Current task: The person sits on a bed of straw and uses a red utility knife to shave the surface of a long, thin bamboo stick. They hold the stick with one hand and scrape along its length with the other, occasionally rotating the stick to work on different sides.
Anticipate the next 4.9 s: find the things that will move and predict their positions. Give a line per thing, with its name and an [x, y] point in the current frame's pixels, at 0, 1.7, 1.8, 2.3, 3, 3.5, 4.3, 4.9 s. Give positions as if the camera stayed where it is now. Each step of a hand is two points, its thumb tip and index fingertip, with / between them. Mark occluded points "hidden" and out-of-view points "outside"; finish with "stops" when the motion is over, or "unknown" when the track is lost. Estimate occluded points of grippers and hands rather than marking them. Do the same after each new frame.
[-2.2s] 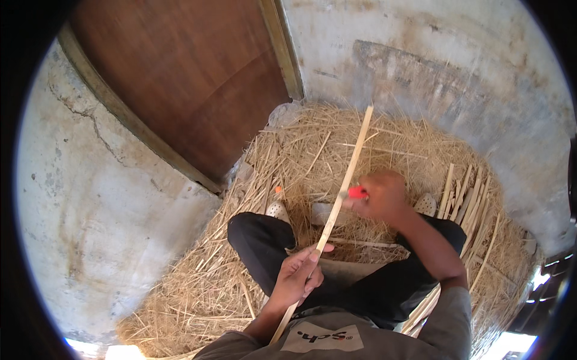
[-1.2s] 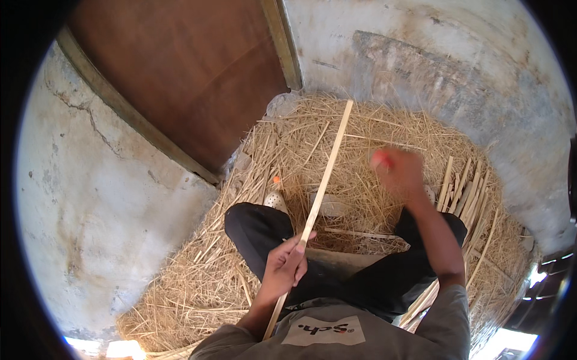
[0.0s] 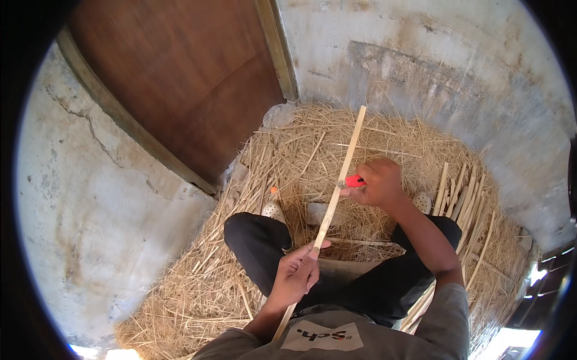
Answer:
long thin bamboo stick: [325, 223] [325, 218] [329, 218] [328, 222] [343, 238] [325, 225] [325, 229] [348, 249]
red utility knife: [354, 181] [343, 216] [358, 185] [353, 194] [404, 130] [358, 188] [344, 213] [412, 130]
left hand: [315, 248]/[329, 241] [309, 246]/[327, 238] [313, 247]/[330, 239] [312, 250]/[330, 240] [316, 273]/[335, 270] [308, 252]/[327, 248] [310, 257]/[328, 252] [318, 279]/[334, 275]
right hand: [342, 187]/[366, 178] [329, 224]/[352, 211] [337, 208]/[359, 197] [336, 208]/[363, 198] [388, 129]/[397, 136] [336, 211]/[360, 200] [335, 211]/[361, 198] [392, 124]/[403, 140]

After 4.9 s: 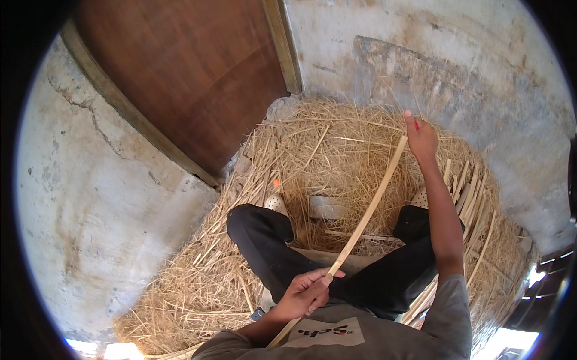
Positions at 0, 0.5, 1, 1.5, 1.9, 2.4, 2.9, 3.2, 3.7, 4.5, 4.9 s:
long thin bamboo stick: [352, 241] [328, 215] [330, 220] [330, 221] [357, 241] [327, 222] [325, 223] [323, 225] [328, 225] [331, 221] [340, 232]
red utility knife: [417, 125] [357, 185] [352, 199] [356, 189] [424, 124] [354, 181] [358, 175] [355, 179] [366, 165] [362, 175] [399, 131]
left hand: [322, 271]/[338, 268] [314, 246]/[329, 238] [316, 246]/[332, 241] [314, 254]/[330, 250] [324, 276]/[339, 270] [318, 255]/[320, 235] [319, 256]/[319, 230] [316, 256]/[319, 230] [315, 258]/[319, 229] [316, 257]/[322, 232] [323, 273]/[327, 244]
right hand: [397, 118]/[408, 135] [340, 203]/[366, 193] [337, 208]/[363, 196] [346, 186]/[365, 181] [406, 116]/[413, 133] [334, 201]/[359, 193] [339, 193]/[362, 185] [336, 198]/[359, 191] [345, 176]/[367, 177] [347, 185]/[370, 179] [387, 128]/[399, 138]

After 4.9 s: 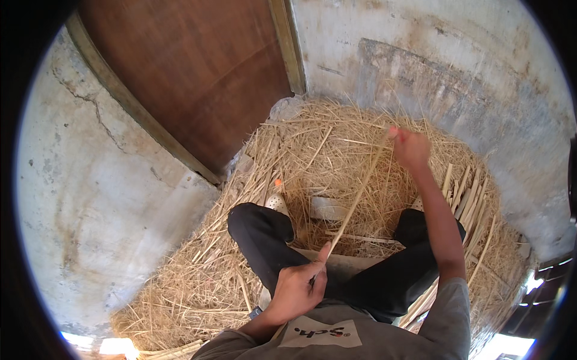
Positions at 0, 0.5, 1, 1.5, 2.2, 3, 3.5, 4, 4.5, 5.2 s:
long thin bamboo stick: [340, 234] [332, 219] [329, 219] [329, 225] [325, 225] [328, 219] [325, 223] [325, 221] [322, 218] [325, 226]
red utility knife: [399, 135] [356, 189] [350, 196] [356, 187] [360, 188] [361, 169] [343, 205] [347, 198] [350, 191] [352, 194]
left hand: [322, 274]/[327, 246] [324, 251]/[325, 228] [321, 256]/[325, 240] [321, 261]/[324, 239] [319, 251]/[321, 232] [323, 252]/[324, 230] [318, 255]/[319, 230] [314, 257]/[317, 226] [313, 251]/[316, 220] [313, 264]/[317, 235]
right hand: [388, 132]/[400, 142] [338, 207]/[361, 194] [336, 205]/[364, 195] [345, 189]/[368, 183] [350, 188]/[370, 184] [342, 188]/[365, 183] [333, 208]/[359, 200] [333, 207]/[357, 200] [333, 206]/[356, 199] [347, 188]/[366, 184]

